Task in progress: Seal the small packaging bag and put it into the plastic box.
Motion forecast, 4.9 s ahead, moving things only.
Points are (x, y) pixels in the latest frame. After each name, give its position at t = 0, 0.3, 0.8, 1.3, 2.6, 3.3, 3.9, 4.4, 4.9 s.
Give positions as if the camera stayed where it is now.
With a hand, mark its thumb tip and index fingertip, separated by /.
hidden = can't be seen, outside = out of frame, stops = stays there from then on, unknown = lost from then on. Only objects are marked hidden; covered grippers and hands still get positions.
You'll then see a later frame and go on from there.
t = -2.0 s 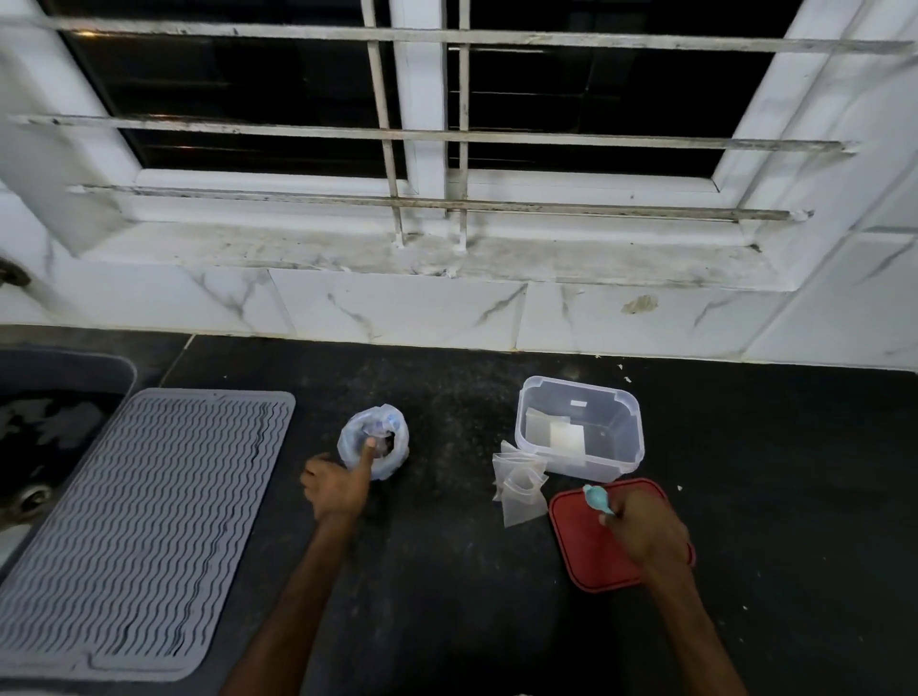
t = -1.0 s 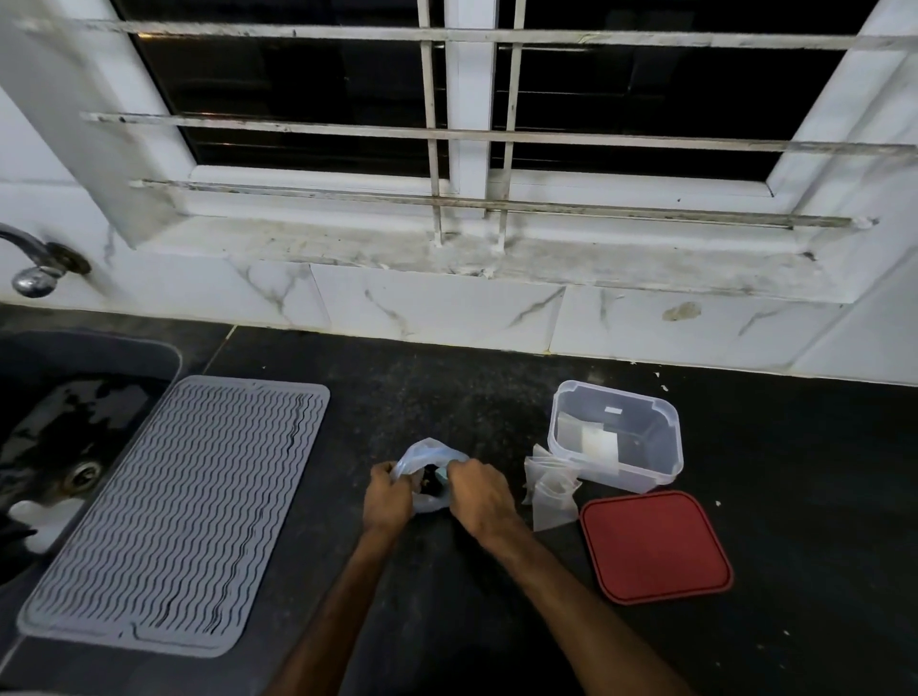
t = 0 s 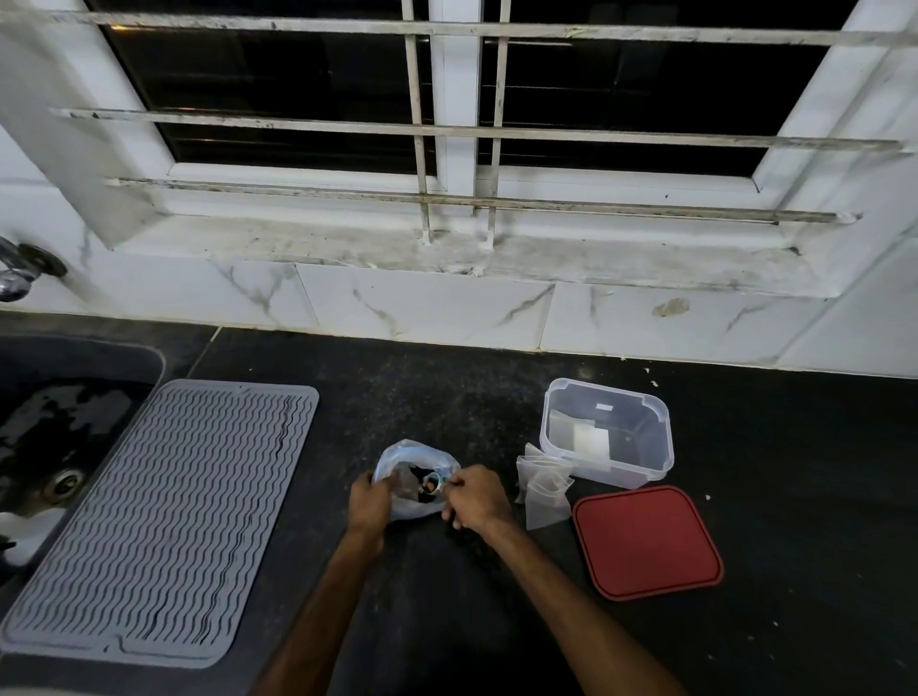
pale blue plastic bag of spices: (416, 478) (414, 477) (433, 476) (431, 479) (431, 479) (412, 476) (406, 482) (397, 484) (397, 484)
small turquoise spoon: (442, 482) (446, 483) (534, 459) (579, 483) (508, 470) (434, 489) (449, 490) (558, 454) (581, 482)
left hand: (396, 482)/(398, 476) (399, 469)/(392, 470) (432, 450)/(423, 436) (545, 477)/(533, 496) (427, 455)/(403, 455) (412, 488)/(395, 495) (402, 491)/(377, 489) (507, 478)/(508, 454) (544, 489)/(554, 482)
right hand: (448, 488)/(441, 504) (452, 483)/(449, 503) (543, 465)/(533, 473) (585, 485)/(580, 500) (513, 473)/(507, 473) (436, 491)/(437, 507) (455, 489)/(450, 499) (569, 461)/(563, 469) (590, 486)/(578, 480)

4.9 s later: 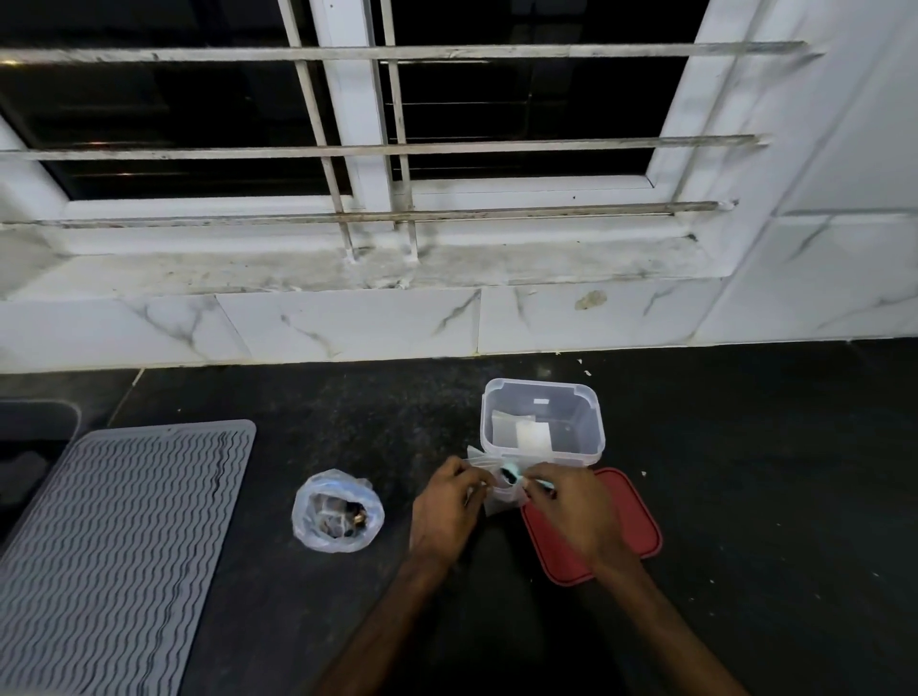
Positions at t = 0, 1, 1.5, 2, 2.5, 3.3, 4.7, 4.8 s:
pale blue plastic bag of spices: (337, 511) (337, 511) (337, 511) (344, 482) (350, 486) (363, 487) (352, 486) (351, 488)
small turquoise spoon: (518, 476) (374, 515) (367, 501) (375, 500) (373, 497) (383, 501) (382, 502) (387, 495)
left hand: (486, 488)/(495, 480) (314, 554)/(284, 578) (340, 538)/(353, 549) (356, 502)/(355, 516) (354, 508)/(345, 517) (338, 494)/(343, 500) (322, 498)/(339, 500) (324, 485)/(344, 495)
right hand: (526, 479)/(515, 475) (383, 514)/(379, 516) (377, 502)/(379, 500) (377, 498)/(382, 494) (380, 505)/(381, 499) (385, 499)/(387, 514) (389, 501)/(385, 509) (395, 497)/(390, 505)

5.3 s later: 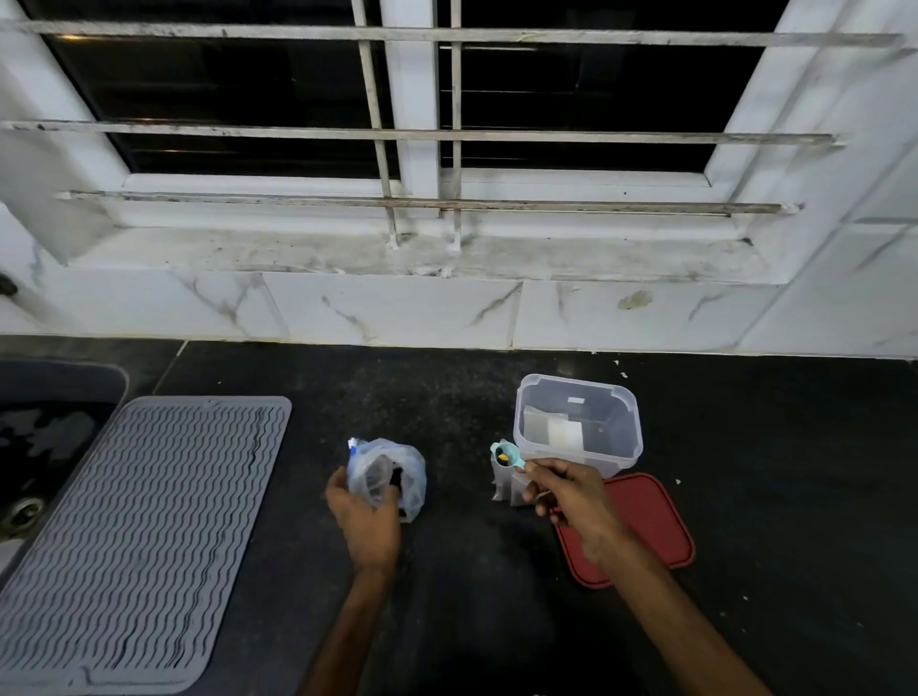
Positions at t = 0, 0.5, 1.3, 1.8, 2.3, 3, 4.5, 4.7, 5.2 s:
pale blue plastic bag of spices: (387, 476) (356, 474) stops
small turquoise spoon: (518, 461) (583, 475) (550, 476) (557, 475) (572, 486) (629, 506) stops
left hand: (393, 484)/(350, 468) (525, 484)/(533, 461) (508, 479)/(515, 469) (510, 479)/(514, 472) (505, 479)/(509, 472) (505, 476)/(507, 448) (501, 480)/(486, 457) (495, 467)/(492, 451) (493, 474)/(500, 469)
right hand: (528, 465)/(517, 473) (565, 477)/(556, 486) (561, 521)/(545, 478) (554, 491)/(542, 469) (562, 489)/(555, 491) (554, 492)/(560, 469) (533, 485)/(530, 487) (526, 482)/(524, 477) (508, 478)/(507, 448)

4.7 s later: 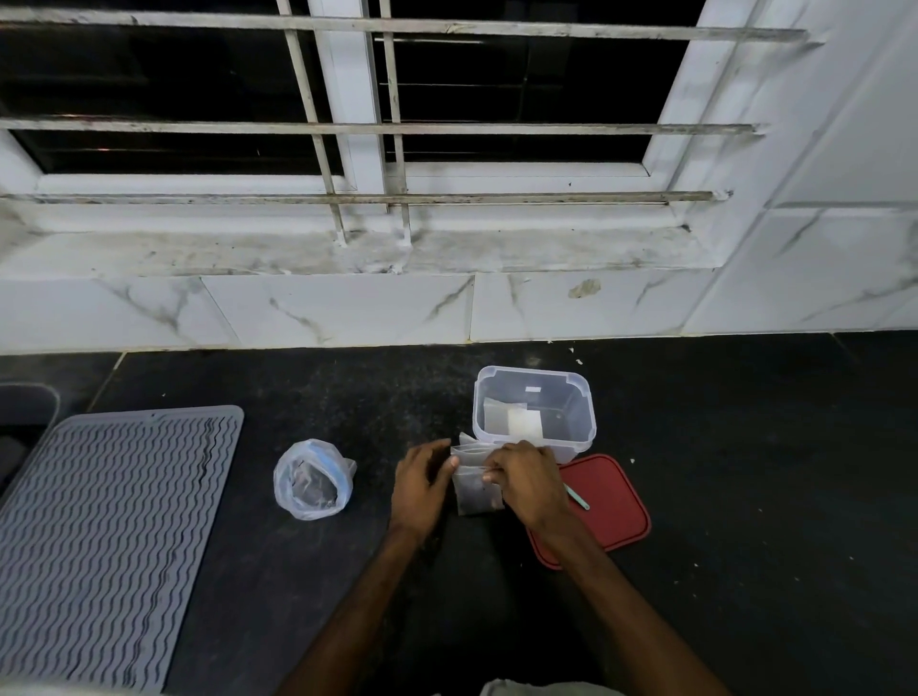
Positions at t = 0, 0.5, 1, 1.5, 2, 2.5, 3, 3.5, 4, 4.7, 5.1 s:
small clear zip bag: (496, 416) (496, 416) (496, 416) (496, 416) (496, 416) (496, 414) (509, 421) (465, 407) (442, 423) (464, 426) (452, 450)
left hand: (455, 460)/(452, 445) (453, 467)/(460, 462) (450, 467)/(457, 465) (447, 464)/(451, 461) (459, 453)/(460, 448) (456, 450)/(444, 444) (453, 448)/(439, 424) (475, 407)/(473, 428) (444, 443)/(443, 439) (445, 445)/(454, 451) (435, 454)/(433, 461)
right hand: (486, 473)/(484, 468) (468, 471)/(466, 441) (473, 474)/(462, 442) (479, 468)/(476, 449) (503, 427)/(501, 427) (503, 427)/(498, 396) (521, 420)/(522, 410) (482, 415)/(484, 407) (445, 444)/(446, 435) (450, 451)/(449, 452) (462, 439)/(471, 434)

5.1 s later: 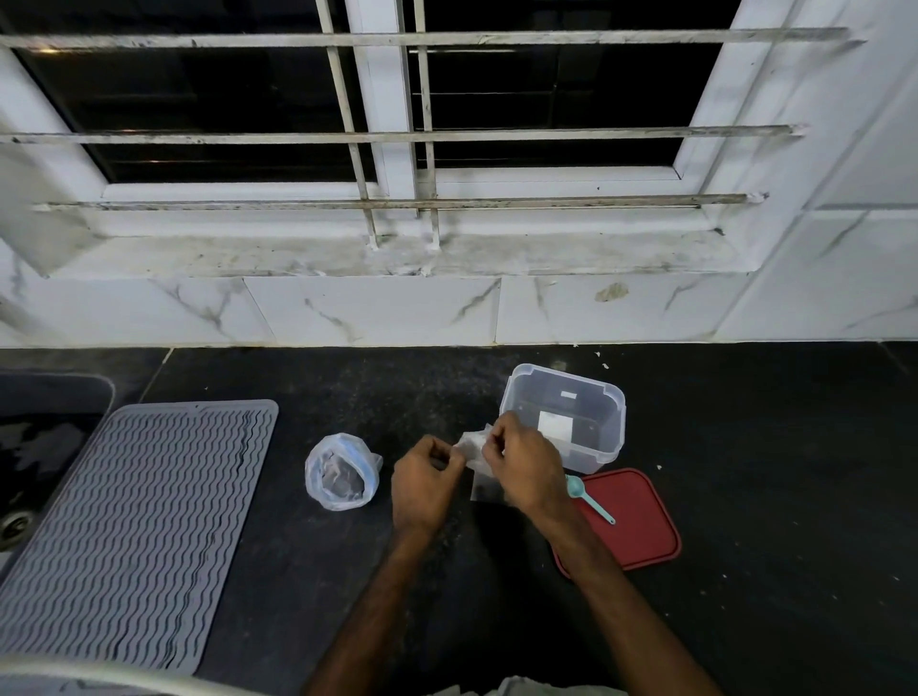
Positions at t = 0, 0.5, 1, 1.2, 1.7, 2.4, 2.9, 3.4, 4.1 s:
pale blue plastic bag of spices: (343, 471) (343, 471) (343, 471) (343, 471) (343, 471) (343, 471) (343, 471) (343, 471) (362, 465)
small turquoise spoon: (587, 498) (587, 498) (587, 498) (587, 498) (587, 498) hidden hidden (582, 490) (424, 465)
small clear zip bag: (476, 448) (470, 440) (474, 451) (477, 444) (467, 467) (495, 488) (498, 486) (486, 479) (486, 479)
left hand: (460, 451)/(457, 457) (456, 435)/(461, 416) (453, 435)/(457, 423) (466, 434)/(468, 419) (481, 460)/(472, 426) (510, 506)/(486, 453) (488, 520)/(476, 477) (339, 453)/(301, 455) (356, 470)/(327, 451)
right hand: (486, 437)/(495, 433) (483, 472)/(478, 420) (485, 473)/(487, 437) (489, 467)/(491, 433) (476, 473)/(465, 435) (519, 478)/(502, 478) (517, 452)/(498, 456) (584, 506)/(596, 511) (435, 484)/(427, 493)

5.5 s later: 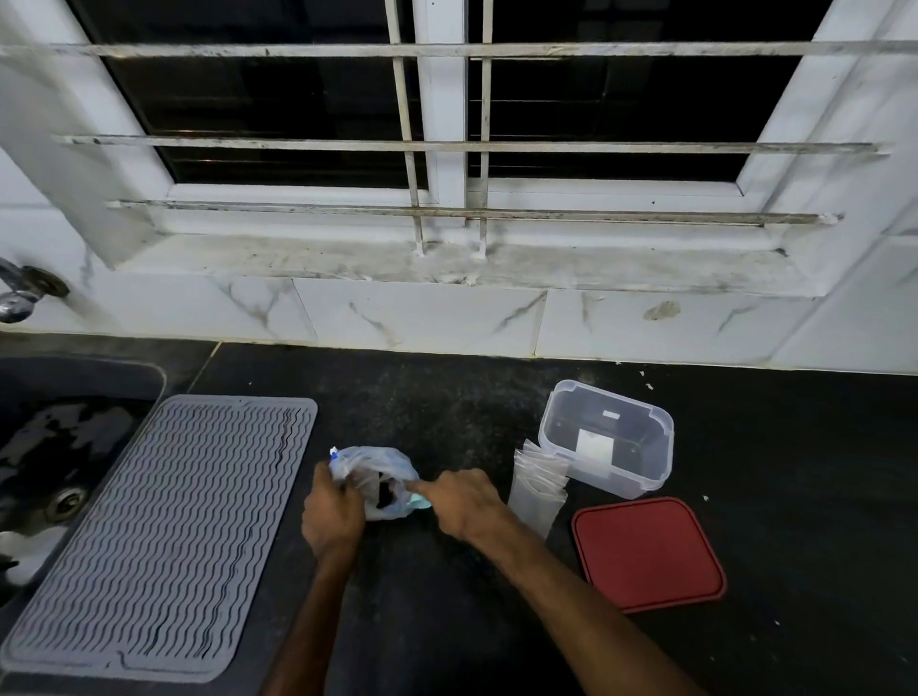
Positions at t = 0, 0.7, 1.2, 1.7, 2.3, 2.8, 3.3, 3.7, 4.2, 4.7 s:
pale blue plastic bag of spices: (376, 481) (397, 475) (406, 470) (401, 477) (395, 475) (406, 475) (408, 482) (409, 487) (411, 489) (424, 489)
small turquoise spoon: (422, 502) (427, 496) (415, 483) (408, 491) (411, 486) (419, 487) (427, 488) (433, 499) (435, 497) (443, 498)
left hand: (347, 481)/(343, 472) (370, 478)/(369, 473) (391, 473)/(387, 474) (381, 474)/(378, 464) (375, 479)/(371, 467) (391, 475)/(373, 467) (386, 483)/(393, 484) (387, 482)/(393, 485) (386, 486)/(386, 493) (406, 485)/(400, 479)
right hand: (434, 510)/(407, 478) (444, 510)/(442, 485) (429, 508)/(435, 486) (417, 509)/(426, 496) (428, 511)/(432, 493) (436, 510)/(442, 495) (435, 495)/(442, 494) (438, 500)/(431, 517) (445, 494)/(436, 509) (446, 499)/(440, 514)

